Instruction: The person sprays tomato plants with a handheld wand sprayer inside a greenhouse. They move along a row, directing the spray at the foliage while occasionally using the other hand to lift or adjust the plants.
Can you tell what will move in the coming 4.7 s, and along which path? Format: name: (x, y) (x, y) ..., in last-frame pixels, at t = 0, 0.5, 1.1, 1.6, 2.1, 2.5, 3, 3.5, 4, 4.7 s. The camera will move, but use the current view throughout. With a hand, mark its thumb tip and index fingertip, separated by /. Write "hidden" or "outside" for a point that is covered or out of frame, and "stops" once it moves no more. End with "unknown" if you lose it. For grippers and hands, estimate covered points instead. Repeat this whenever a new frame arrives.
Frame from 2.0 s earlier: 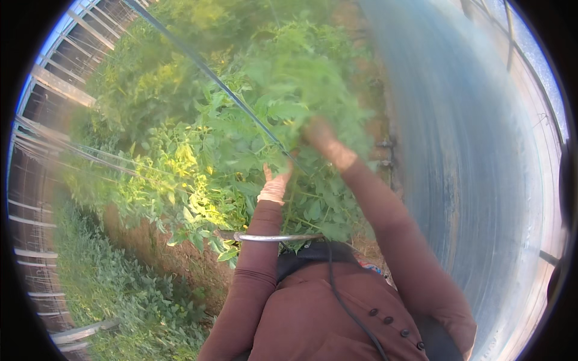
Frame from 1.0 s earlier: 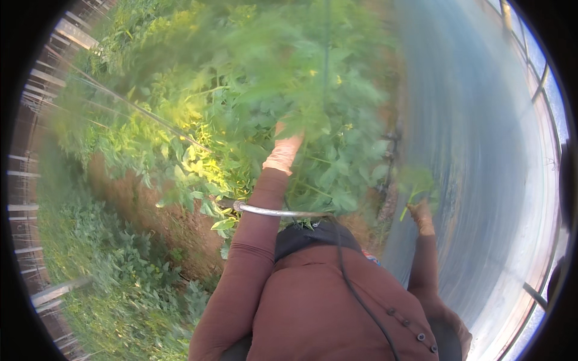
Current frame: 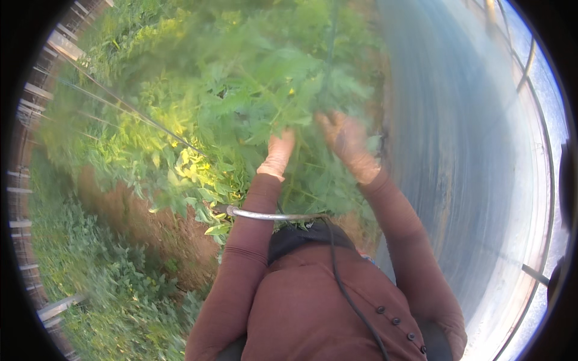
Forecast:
flowering tomato vine: (282, 104) (270, 127) (279, 139) (321, 151) (354, 125) (386, 123) (348, 97) (361, 88) (311, 100) (256, 101)
left hand: (293, 126)/(289, 122) (286, 141)/(282, 126) (271, 168)/(276, 153) (318, 162)/(321, 144) (338, 142)/(333, 133) (346, 155)/(346, 137) (332, 141)/(333, 134) (335, 134)/(331, 134) (335, 148)/(318, 124) (296, 218)/(295, 209)
right hand: (318, 126)/(324, 116) (296, 101)/(295, 97) (320, 135)/(302, 116) (395, 150)/(383, 137) (333, 170)/(329, 146) (399, 128)/(397, 109) (332, 146)/(331, 134) (395, 102)/(385, 83) (272, 64)/(283, 83) (290, 184)/(285, 175)

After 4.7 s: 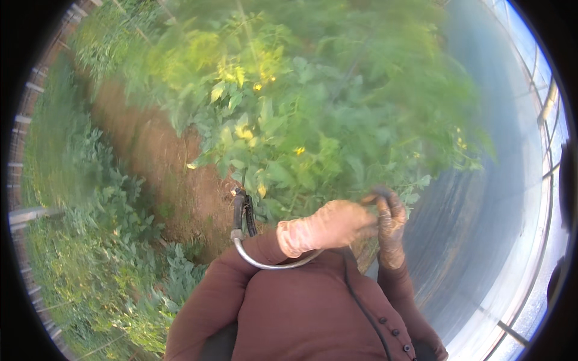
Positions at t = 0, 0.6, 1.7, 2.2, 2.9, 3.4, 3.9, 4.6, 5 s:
handheld wand sprayer: (238, 221) (238, 221) (238, 221) (238, 221) (238, 221) (238, 221) (238, 221) (206, 221) (178, 158)
left hand: (371, 234)/(370, 224) (316, 209)/(310, 189) (319, 168)/(321, 157) (319, 157)/(323, 141) (306, 167)/(304, 158) (304, 177)/(306, 174) (293, 186)/(280, 163) (194, 213)/(208, 200) (264, 251)/(275, 243)
right hand: (381, 201)/(375, 189) (342, 225)/(341, 208) (362, 219)/(364, 218) (335, 231)/(341, 225) (328, 232)/(334, 225) (324, 231)/(330, 224) (265, 256)/(263, 233) (270, 241)/(263, 231) (259, 252)/(242, 197)

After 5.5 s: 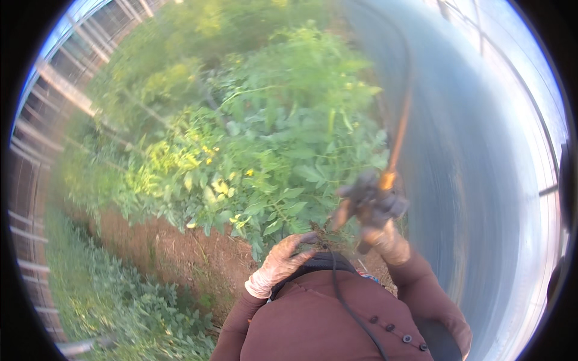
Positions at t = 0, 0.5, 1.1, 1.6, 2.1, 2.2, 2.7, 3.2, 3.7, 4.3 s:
handheld wand sprayer: (386, 183) (409, 174) (399, 167) (404, 159) (432, 161) (436, 182) (351, 221) (351, 223) (356, 222) (342, 220)
left hand: (314, 255)/(313, 235) (337, 123)/(329, 112) (289, 137)/(294, 128) (301, 135)/(303, 126) (298, 176)/(291, 164) (282, 191)/(268, 180) (292, 201)/(267, 183) (308, 201)/(294, 182) (318, 199)/(306, 178) (311, 204)/(303, 187)
right hand: (361, 231)/(343, 187) (412, 207)/(406, 199) (410, 200)/(408, 198) (411, 191)/(409, 194) (417, 200)/(410, 187) (415, 221)/(411, 198) (352, 257)/(352, 235) (353, 254)/(362, 236) (357, 255)/(365, 233) (343, 253)/(349, 232)

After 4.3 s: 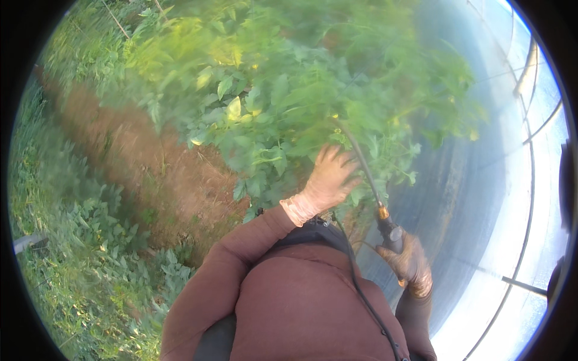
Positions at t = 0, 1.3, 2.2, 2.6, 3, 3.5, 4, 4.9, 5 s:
handheld wand sprayer: (384, 215) (302, 160) (274, 140) (243, 143) (187, 97) (179, 94) (184, 101) stops
left hand: (353, 180)/(358, 160) (263, 166)/(265, 158) (236, 149)/(244, 144) (163, 108)/(165, 99) (158, 53)/(161, 46) (186, 42)/(193, 41) (190, 51)/(200, 51) (196, 53)/(199, 56) (196, 54)/(199, 57)
right hand: (375, 248)/(383, 229) (293, 193)/(300, 189) (254, 168)/(264, 173) (227, 170)/(239, 167) (166, 120)/(187, 116) (159, 112)/(179, 113) (163, 117)/(186, 119) (166, 118)/(182, 122) (166, 117)/(182, 121)

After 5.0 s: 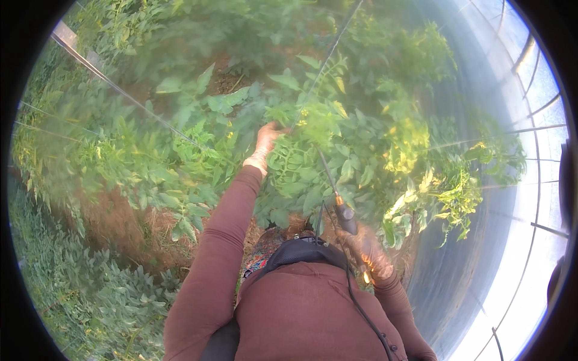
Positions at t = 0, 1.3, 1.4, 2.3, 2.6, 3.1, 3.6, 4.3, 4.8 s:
handheld wand sprayer: (340, 202) (351, 191) (355, 193) (283, 180) (278, 173) (310, 174) (263, 214) (176, 172) (189, 185)
left hand: (289, 128)/(284, 127) (302, 152)/(301, 139) (299, 151)/(299, 140) (248, 192)/(243, 183) (248, 193)/(243, 185) (228, 235)/(224, 228) (159, 211)/(154, 203) (164, 161)/(164, 151) (149, 154)/(153, 150)
right hand: (338, 234)/(342, 225) (346, 223)/(354, 207) (348, 227)/(356, 210) (289, 214)/(294, 210) (284, 205)/(292, 206) (312, 204)/(317, 204) (266, 245)/(268, 232) (176, 204)/(187, 199) (186, 215)/(198, 211)

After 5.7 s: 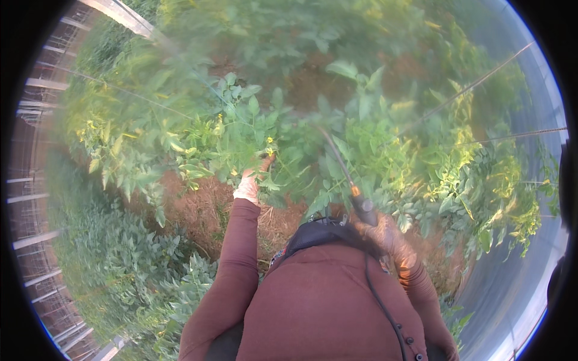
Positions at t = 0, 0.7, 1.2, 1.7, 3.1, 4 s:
handheld wand sprayer: (356, 193) (338, 198) (361, 204) (359, 211) (283, 192) (277, 193)
left hand: (272, 156)/(270, 154) (274, 164)/(270, 159) (275, 166)/(278, 157) (254, 169)/(249, 159) (230, 147)/(235, 147) (223, 151)/(229, 148)
right hand: (359, 224)/(359, 218) (347, 235)/(351, 218) (366, 240)/(367, 232) (365, 247)/(364, 234) (275, 227)/(283, 221) (267, 224)/(281, 215)

